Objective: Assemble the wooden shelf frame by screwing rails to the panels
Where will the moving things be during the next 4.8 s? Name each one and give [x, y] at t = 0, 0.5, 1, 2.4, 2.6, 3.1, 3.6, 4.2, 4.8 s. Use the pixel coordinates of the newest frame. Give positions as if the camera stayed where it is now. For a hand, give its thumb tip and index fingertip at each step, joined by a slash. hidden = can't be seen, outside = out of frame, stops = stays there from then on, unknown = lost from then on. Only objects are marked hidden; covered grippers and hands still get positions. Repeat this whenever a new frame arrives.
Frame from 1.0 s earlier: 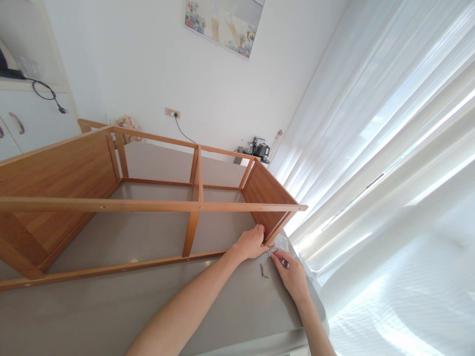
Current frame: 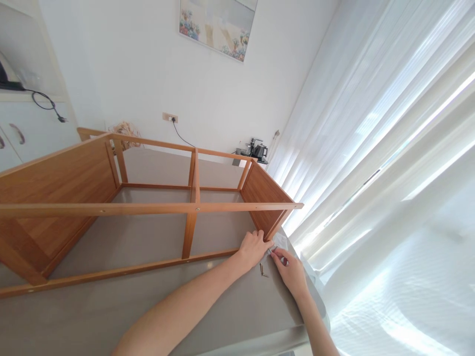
left hand: [264, 250]/[269, 245] [265, 250]/[271, 242] [263, 246]/[273, 237] [269, 246]/[263, 233] [269, 247]/[263, 233] [272, 245]/[264, 233] stops
right hand: [275, 253]/[272, 254] [274, 252]/[273, 255] [274, 252]/[276, 243] [273, 253]/[270, 255] stops

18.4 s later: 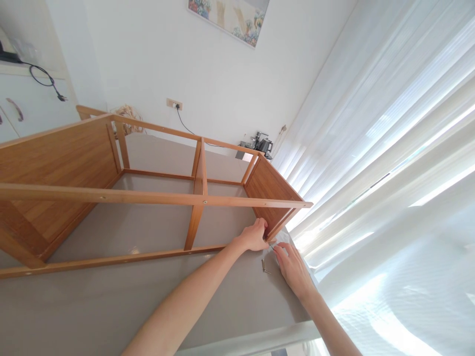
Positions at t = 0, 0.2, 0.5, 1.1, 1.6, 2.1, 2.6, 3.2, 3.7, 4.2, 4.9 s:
small metal screwdriver: [272, 248] [271, 248] [271, 248] [272, 248] [271, 248] [271, 247] [271, 248] [274, 250] [276, 257] [281, 254] [273, 250]
right hand: [278, 254]/[273, 252] [277, 253]/[271, 252] [279, 253]/[273, 254] [279, 253]/[272, 254] [279, 253]/[272, 253] [279, 253]/[271, 254] [279, 253]/[273, 255] [277, 253]/[274, 254] [277, 256]/[277, 260] [281, 252]/[280, 255] [276, 249]/[274, 253]

